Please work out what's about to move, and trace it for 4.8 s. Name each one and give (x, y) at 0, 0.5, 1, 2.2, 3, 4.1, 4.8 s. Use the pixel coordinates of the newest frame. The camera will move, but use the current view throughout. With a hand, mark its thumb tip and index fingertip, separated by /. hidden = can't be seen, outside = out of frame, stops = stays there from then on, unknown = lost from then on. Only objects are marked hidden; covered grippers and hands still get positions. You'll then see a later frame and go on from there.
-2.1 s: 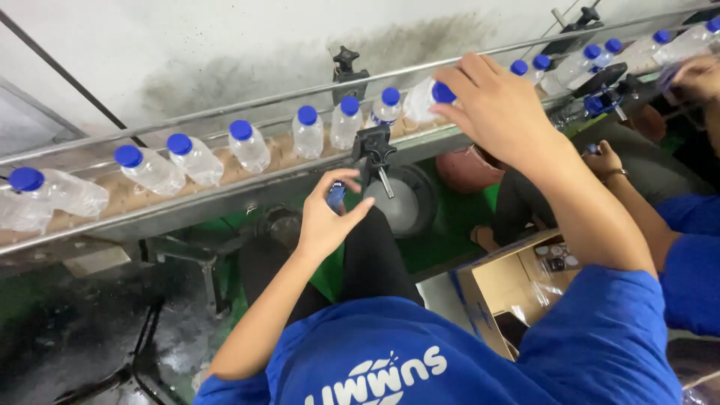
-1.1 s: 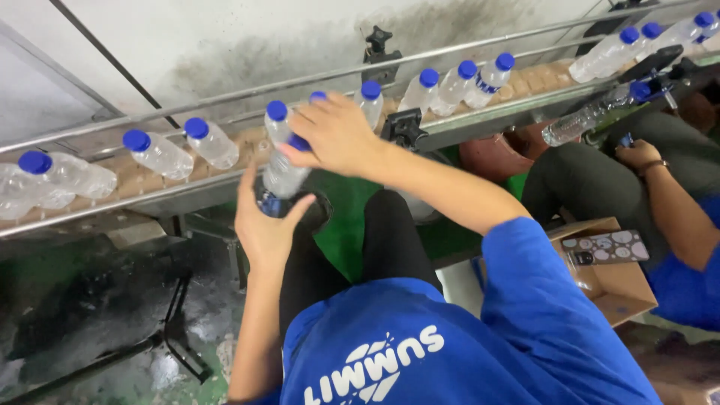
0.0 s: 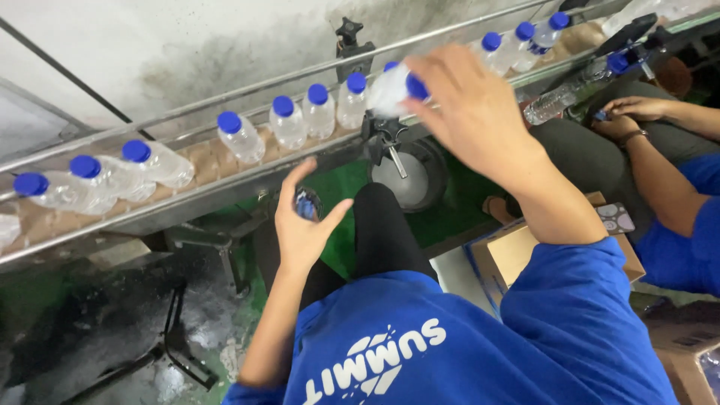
bunch of blue label sleeves: (306, 205) (298, 226) (282, 192) (302, 221) (311, 245) (279, 231) (309, 219)
clear bottle with blue cap: (394, 92) (321, 209) (302, 164) hidden (445, 76) (445, 76) hidden
clear bottle with blue cap: (241, 138) (241, 138) (241, 138) (362, 90) (300, 206) (531, 39) (531, 39)
left hand: (346, 200)/(312, 163) (342, 244)/(324, 217) (308, 186)/(274, 165) (289, 189)/(296, 190) (279, 188)/(301, 183) (252, 196)/(275, 191) (316, 199)/(318, 200)
right hand: (407, 99)/(413, 60) (324, 189)/(322, 162) (303, 128)/(334, 133) (410, 72)/(398, 45) (320, 194)/(327, 167) (272, 146)/(262, 98) (326, 261)/(307, 184)

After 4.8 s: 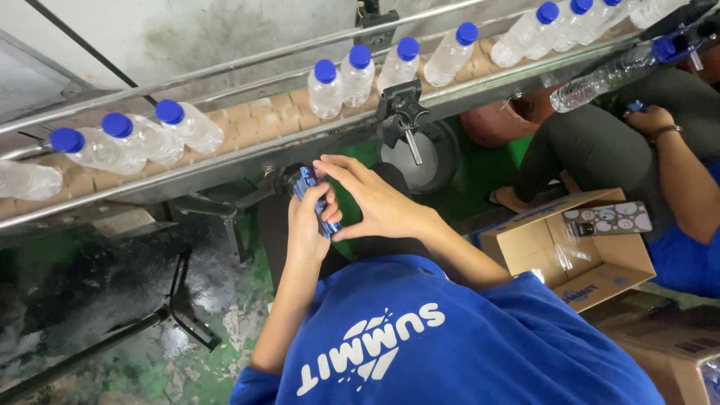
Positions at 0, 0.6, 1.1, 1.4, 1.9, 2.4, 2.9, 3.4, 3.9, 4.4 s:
bunch of blue label sleeves: (316, 200) (315, 201) (333, 204) (331, 212) (358, 244) (364, 240) (341, 233) (334, 214) (288, 146) (289, 154)
blue label sleeve: hidden hidden (350, 185) (329, 156) (320, 74) (367, 76) (467, 78) stops
blue label sleeve: hidden hidden hidden hidden hidden hidden hidden (332, 206) (341, 114) (222, 154)
left hand: (325, 180)/(327, 180) (327, 180)/(327, 182) (346, 181)/(342, 182) (347, 191)/(345, 192) (375, 237)/(372, 240) (371, 245)/(377, 234) (354, 218)/(357, 218) (349, 207)/(348, 199) (300, 141)/(286, 129) (297, 149)/(287, 140)
right hand: (332, 245)/(316, 164) (337, 205)/(332, 176) (356, 179)/(353, 173) (346, 139)/(348, 137) (342, 83)/(323, 60) (380, 83)/(359, 59) (354, 232)/(347, 197) (349, 198)/(349, 187) (352, 112)/(361, 117) (257, 129)/(267, 120)

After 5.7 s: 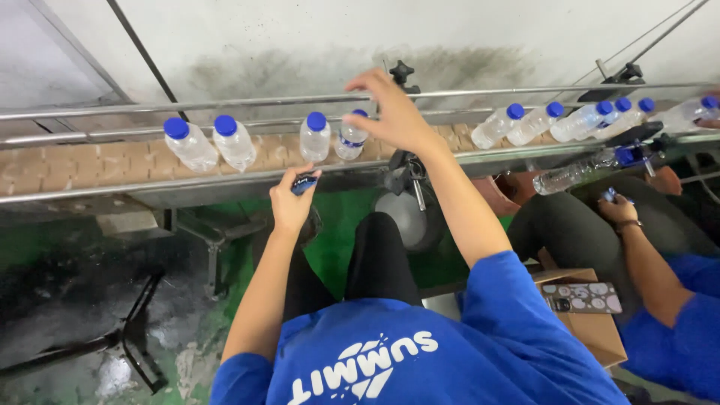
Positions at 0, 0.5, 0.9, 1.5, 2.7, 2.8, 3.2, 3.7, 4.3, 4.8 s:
bunch of blue label sleeves: (304, 182) (319, 184) (359, 190) (345, 185) (316, 180) (317, 180) (318, 179) (318, 180) (316, 177) (526, 311)
blue label sleeve: hidden hidden hidden (437, 146) (365, 141) (350, 148) (248, 135) (287, 139) (377, 106) (430, 103)
left hand: (322, 174)/(313, 166) (342, 183)/(323, 168) (379, 188)/(366, 171) (363, 175)/(363, 172) (319, 185)/(311, 171) (319, 185)/(312, 171) (321, 184)/(313, 171) (320, 185)/(312, 173) (322, 182)/(313, 172) (535, 268)/(525, 257)
right hand: (343, 124)/(346, 91) (355, 165)/(349, 156) (366, 183)/(352, 173) (364, 183)/(348, 156) (358, 142)/(359, 141) (351, 146)/(349, 139) (285, 133)/(289, 123) (326, 154)/(317, 118) (372, 124)/(377, 127) (379, 130)/(383, 136)

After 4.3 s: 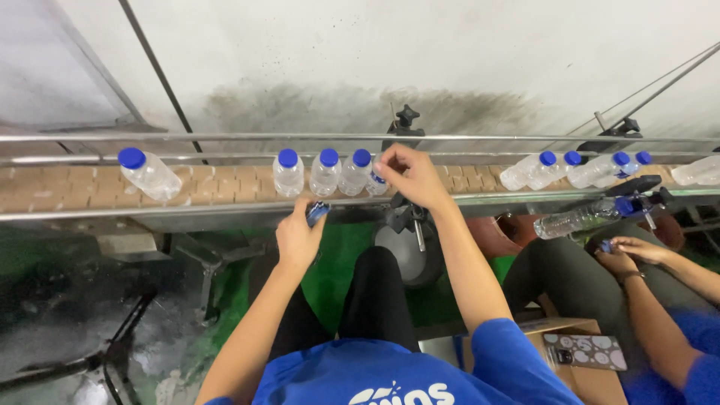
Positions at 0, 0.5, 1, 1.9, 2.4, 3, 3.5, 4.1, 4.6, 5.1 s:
bunch of blue label sleeves: (317, 211) (523, 383) (449, 311) (343, 284) (326, 296) (330, 287) (325, 292) (297, 229) (289, 215) (288, 216)
blue label sleeve: (379, 177) (497, 181) (672, 188) stops
blue label sleeve: hidden hidden hidden (340, 173) (357, 166) (441, 171) stops
blue label sleeve: hidden hidden hidden hidden hidden hidden (351, 278) (351, 245) (326, 170) (352, 173)
left hand: (323, 217)/(315, 206) (533, 337)/(524, 323) (449, 316)/(462, 303) (359, 273)/(362, 281) (343, 284)/(347, 293) (345, 281)/(347, 280) (344, 282)/(349, 279) (310, 224)/(301, 217) (296, 214)/(285, 204) (297, 211)/(287, 203)
right hand: (375, 167)/(380, 169) (382, 173)/(385, 178) (382, 171)/(388, 176) (359, 188)/(362, 187) (363, 181)/(359, 156) (366, 187)/(366, 182) (349, 287)/(351, 275) (346, 248)/(350, 243) (307, 172)/(314, 169) (347, 186)/(339, 155)

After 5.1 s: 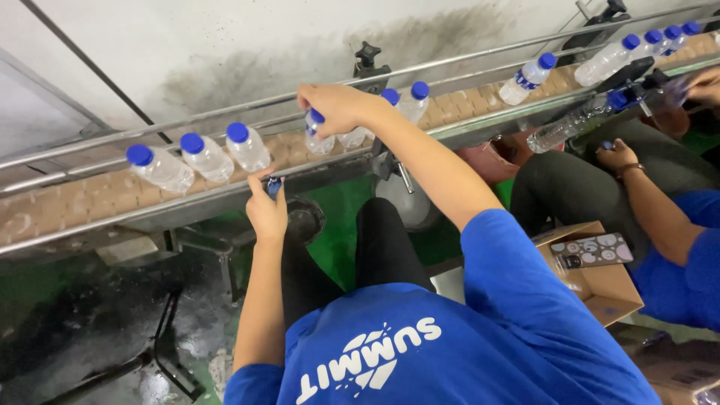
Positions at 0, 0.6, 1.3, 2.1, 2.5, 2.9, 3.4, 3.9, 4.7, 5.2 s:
bunch of blue label sleeves: (273, 187) (273, 189) (257, 189) (285, 134) (315, 139) (309, 141) (334, 141) (348, 155) (331, 179) (319, 169)
blue label sleeve: (315, 126) (369, 127) (454, 128) stops
blue label sleeve: hidden hidden hidden hidden hidden (321, 149) (339, 139) (339, 120) (445, 121) (559, 122)
left hand: (281, 181)/(269, 174) (283, 180)/(271, 172) (273, 175)/(271, 175) (299, 124)/(295, 132) (331, 130)/(318, 125) (321, 129)/(322, 136) (354, 142)/(333, 131) (363, 158)/(343, 151) (343, 169)/(346, 160) (329, 157)/(336, 167)
right hand: (322, 143)/(307, 112) (331, 140)/(330, 133) (338, 148)/(336, 139) (336, 151)/(330, 140) (333, 156)/(335, 139) (344, 144)/(345, 135) (340, 128)/(344, 115) (341, 127)/(332, 104) (381, 116)/(382, 89) (339, 148)/(341, 147)

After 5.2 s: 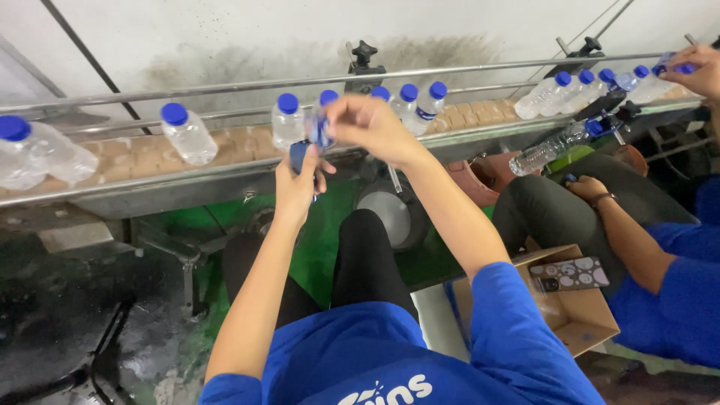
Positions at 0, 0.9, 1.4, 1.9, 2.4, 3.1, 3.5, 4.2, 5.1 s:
bunch of blue label sleeves: (302, 159) (270, 170) (299, 164) (307, 162) (287, 171) (281, 172) (272, 175) (290, 181) (276, 179)
blue label sleeve: (319, 127) (351, 105) (467, 91) (467, 91) (467, 91) (467, 91) (467, 91) (467, 91) hidden
blue label sleeve: hidden hidden hidden (337, 143) (301, 93) (289, 110) (322, 110) (382, 109) hidden
left hand: (314, 146)/(321, 159) (282, 158)/(275, 159) (314, 149)/(308, 153) (328, 154)/(317, 159) (304, 170)/(281, 161) (305, 171)/(280, 159) (286, 173)/(284, 159) (306, 166)/(309, 174) (286, 173)/(272, 154)
right hand: (327, 131)/(328, 130) (352, 115)/(347, 78) (322, 156)/(321, 137) (342, 147)/(339, 140) (303, 111)/(308, 103) (297, 125)/(286, 95) (326, 131)/(312, 97) (308, 156)/(305, 153) unknown

